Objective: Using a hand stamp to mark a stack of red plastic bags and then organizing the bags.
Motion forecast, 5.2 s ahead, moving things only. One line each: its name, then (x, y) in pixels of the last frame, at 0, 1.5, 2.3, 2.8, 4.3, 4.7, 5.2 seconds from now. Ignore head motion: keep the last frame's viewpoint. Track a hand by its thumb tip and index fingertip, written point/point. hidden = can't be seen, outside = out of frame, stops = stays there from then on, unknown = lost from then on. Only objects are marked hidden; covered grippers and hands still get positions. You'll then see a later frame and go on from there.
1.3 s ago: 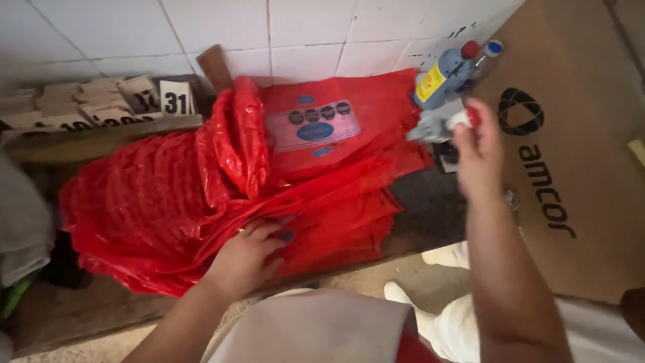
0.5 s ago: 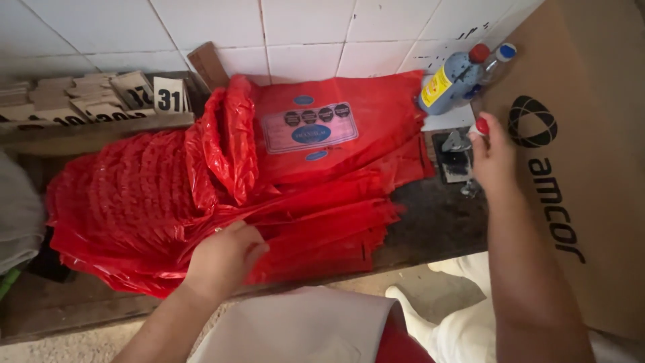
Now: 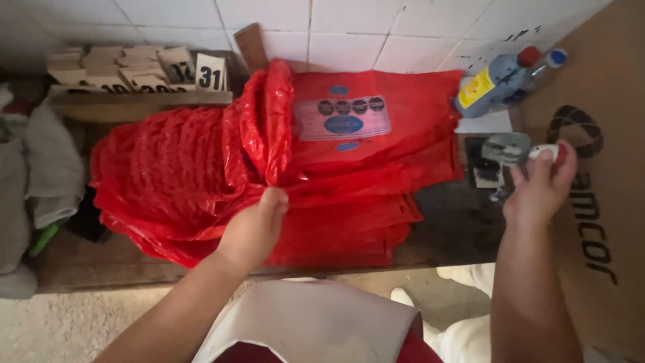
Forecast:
hand stamp with red and white handle: (521, 151) (320, 222) (301, 215) (355, 190) (300, 229) (306, 207) (522, 143)
stack of red plastic bags: (272, 200) (260, 199) stops
left hand: (282, 213)/(280, 199) (259, 209)/(260, 206) (262, 222)/(269, 203) (265, 245)/(264, 225) (261, 212)/(260, 209) (266, 226)/(265, 210) (263, 222)/(263, 213)
right hand: (543, 152)/(555, 141) (327, 228)/(335, 200) (303, 220)/(308, 196) (370, 190)/(382, 165) (302, 237)/(308, 211) (308, 204)/(314, 176) (530, 145)/(555, 125)

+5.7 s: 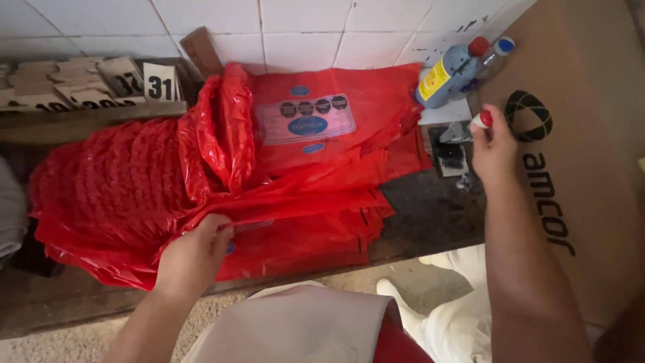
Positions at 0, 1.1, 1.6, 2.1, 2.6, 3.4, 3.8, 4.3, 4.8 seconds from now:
hand stamp with red and white handle: (467, 127) (341, 219) (268, 227) (353, 214) (338, 234) (287, 197) (361, 209) (458, 179) hidden
left hand: (232, 233)/(228, 223) (226, 226)/(228, 223) (234, 266)/(237, 247) (247, 263)/(248, 242) (240, 222)/(243, 219) (237, 252)/(236, 235) (243, 242)/(242, 233) (233, 210)/(233, 212) (231, 202)/(232, 204)
right hand: (467, 130)/(479, 109) (355, 215)/(362, 187) (268, 231)/(268, 207) (369, 212)/(383, 188) (351, 235)/(364, 212) (297, 194)/(304, 166) (378, 206)/(390, 186) (474, 182)/(491, 164) (311, 212)/(304, 206)

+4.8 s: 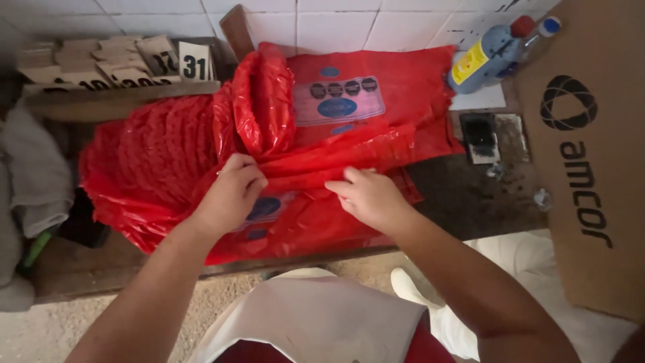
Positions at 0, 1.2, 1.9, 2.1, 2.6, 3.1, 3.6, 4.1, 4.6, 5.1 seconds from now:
hand stamp with red and white handle: hidden (522, 133) (503, 113) (498, 114) (490, 117) (347, 206) (299, 221) (374, 198) (298, 229) (371, 207)
left hand: (263, 182)/(263, 183) (263, 184)/(264, 188) (264, 186)/(264, 188) (265, 186)/(265, 188) (265, 188)/(266, 191) (271, 213)/(273, 215) (268, 251)/(273, 219) (270, 237)/(268, 231) (259, 199)/(258, 196) (252, 216)/(261, 220)
right hand: (341, 194)/(334, 188) (519, 137)/(535, 117) (506, 116)/(525, 85) (502, 117)/(520, 86) (501, 116)/(515, 101) (370, 197)/(366, 181) (300, 227)/(301, 203) (383, 200)/(400, 172) (299, 239)/(303, 213) (374, 213)/(394, 191)

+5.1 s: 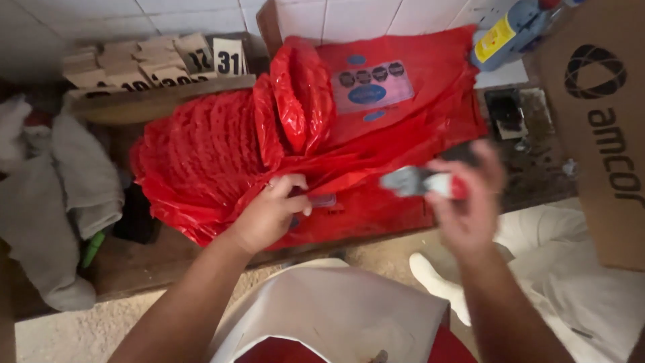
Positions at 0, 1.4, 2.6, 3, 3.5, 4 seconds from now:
hand stamp with red and white handle: (424, 184) (498, 101) (379, 208) (329, 195) (445, 145) (559, 94)
stack of red plastic bags: (300, 179) (309, 169) (298, 175) stops
left hand: (297, 205)/(307, 207) (298, 186)/(298, 189) (299, 200)/(300, 197) (303, 226)/(304, 211) (302, 213)/(303, 209) (298, 195)/(296, 198)
right hand: (428, 189)/(447, 166) (512, 102)/(531, 75) (387, 208)/(391, 177) (331, 197)/(326, 174) (459, 142)/(476, 112) (569, 94)/(590, 67)

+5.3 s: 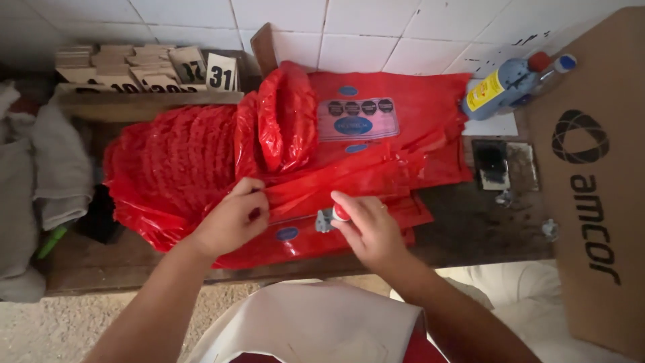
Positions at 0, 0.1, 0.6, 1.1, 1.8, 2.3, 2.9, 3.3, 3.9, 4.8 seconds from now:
hand stamp with red and white handle: (332, 217) (324, 216) (352, 203) (369, 179) (527, 160) (515, 140) (383, 213) (306, 230) (404, 218) (321, 202)
left hand: (267, 218)/(268, 212) (267, 220)/(268, 213) (268, 222)/(272, 211) (301, 254)/(304, 233) (297, 221)/(298, 223) (292, 219)/(292, 221) (291, 199)/(292, 197) (288, 220)/(290, 194) (282, 241)/(283, 232) (280, 216)/(280, 201)
right hand: (334, 222)/(335, 196) (326, 224)/(325, 201) (365, 188)/(368, 166) (391, 167)/(390, 149) (537, 165)/(552, 141) (519, 145)/(529, 124) (400, 209)/(411, 180) (303, 238)/(306, 216) (422, 221)/(440, 201) (330, 196)/(340, 168)

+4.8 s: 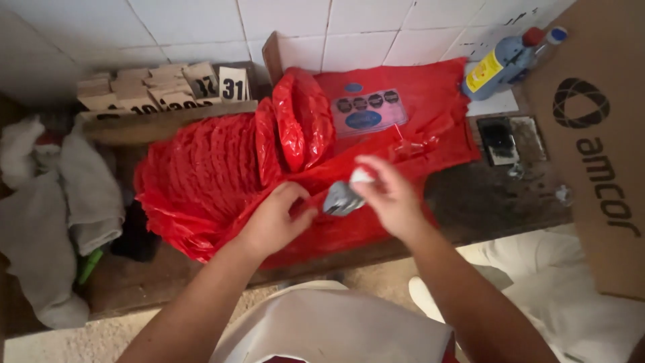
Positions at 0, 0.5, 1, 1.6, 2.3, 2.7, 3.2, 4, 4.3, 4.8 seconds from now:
hand stamp with red and white handle: (350, 193) (535, 125) (519, 111) (479, 156) (412, 211) (324, 218) (341, 202) (561, 149) (530, 121) (515, 114)
left hand: (311, 212)/(309, 198) (306, 210)/(302, 207) (302, 208)/(295, 207) (292, 239)/(296, 227) (295, 217)/(293, 215) (289, 206)/(286, 209) (290, 251)/(294, 230) (295, 234)/(293, 233) (298, 237)/(298, 228) (306, 230)/(302, 229)
right hand: (358, 185)/(364, 157) (545, 123)/(561, 100) (528, 110)/(537, 88) (499, 153)/(512, 127) (424, 210)/(433, 183) (324, 227)/(326, 204) (340, 201)/(348, 172) (566, 153)/(593, 131) (542, 120)/(556, 98) (522, 113)/(531, 92)

